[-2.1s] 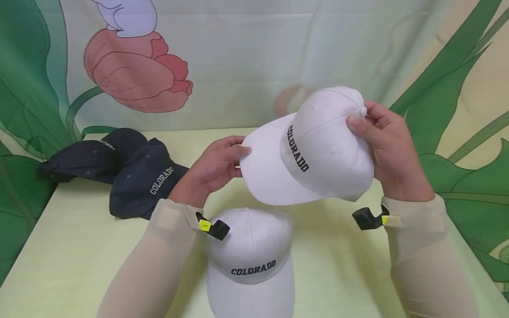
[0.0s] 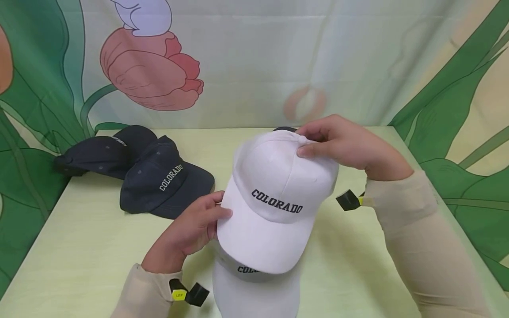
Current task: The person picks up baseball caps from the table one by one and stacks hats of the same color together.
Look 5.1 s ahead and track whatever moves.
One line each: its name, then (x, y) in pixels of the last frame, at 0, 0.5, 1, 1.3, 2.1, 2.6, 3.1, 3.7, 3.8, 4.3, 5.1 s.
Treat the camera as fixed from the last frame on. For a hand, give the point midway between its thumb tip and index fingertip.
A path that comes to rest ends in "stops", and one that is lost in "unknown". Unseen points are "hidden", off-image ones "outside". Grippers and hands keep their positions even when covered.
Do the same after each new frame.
white Colorado baseball cap: (274, 199) (270, 216) (263, 231) (260, 237) (257, 253) (257, 258) (257, 261) (258, 262) stops
left hand: (234, 202) (230, 222) (224, 241) (220, 242) (219, 261) (222, 265) (223, 267) (220, 270) (220, 270) (222, 271) (212, 257)
right hand: (285, 152) (273, 163) (261, 176) (258, 183) (254, 200) (254, 207) (255, 210) (255, 211) (256, 211) (258, 211) (256, 205)

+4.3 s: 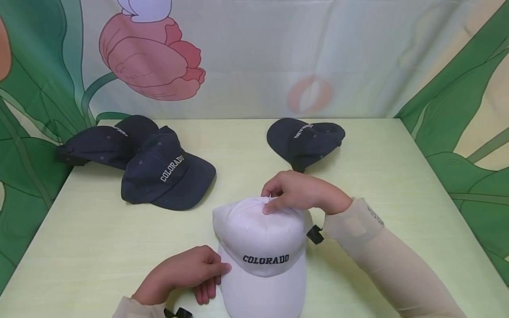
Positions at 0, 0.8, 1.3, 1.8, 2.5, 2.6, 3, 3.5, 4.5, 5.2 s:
left hand: (223, 263) (213, 249) (188, 212) (155, 191) (126, 170) (127, 168) (130, 166) (133, 165) (141, 160) (137, 152)
right hand: (259, 204) (257, 198) (245, 186) (230, 176) (219, 163) (216, 162) (209, 161) (207, 163) (203, 166) (204, 160)

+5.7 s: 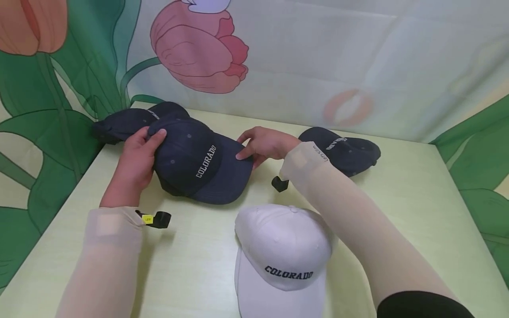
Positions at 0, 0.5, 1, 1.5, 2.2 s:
navy Colorado baseball cap: (199, 161) (194, 160) (191, 158) (189, 160) (187, 174)
left hand: (171, 132) (165, 127) (161, 123) (160, 122) (170, 124)
right hand: (233, 153) (231, 152) (233, 153) (231, 161) (232, 177)

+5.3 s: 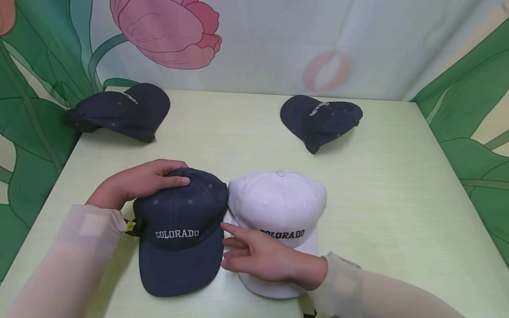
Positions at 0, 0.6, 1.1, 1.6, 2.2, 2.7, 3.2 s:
left hand: (192, 179) (185, 168) (159, 146) (132, 132) (111, 125) (102, 122) unknown
right hand: (219, 234) (216, 229) (209, 216) (199, 182) (188, 155) (183, 141) unknown

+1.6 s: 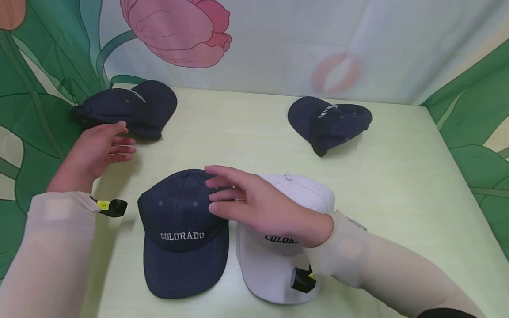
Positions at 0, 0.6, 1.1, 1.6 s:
left hand: (139, 131) (118, 123) (110, 119) unknown
right hand: (208, 184) (196, 156) (191, 141) unknown

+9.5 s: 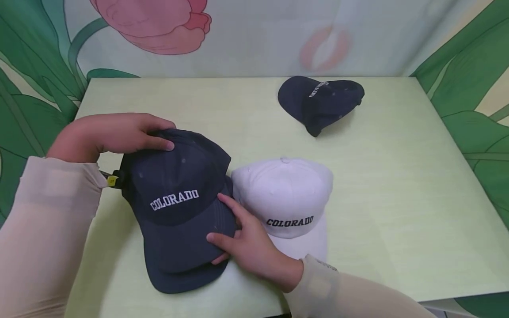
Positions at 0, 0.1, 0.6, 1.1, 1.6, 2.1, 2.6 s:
navy Colorado baseball cap: (178, 200) (179, 202) (181, 211) (180, 217) (186, 213) (198, 206) (198, 206)
left hand: (183, 144) (184, 149) (187, 160) (189, 168) (193, 166) (202, 158) (202, 159)
right hand: (211, 208) (212, 210) (214, 220) (212, 224) (218, 221) (230, 214) (231, 216)

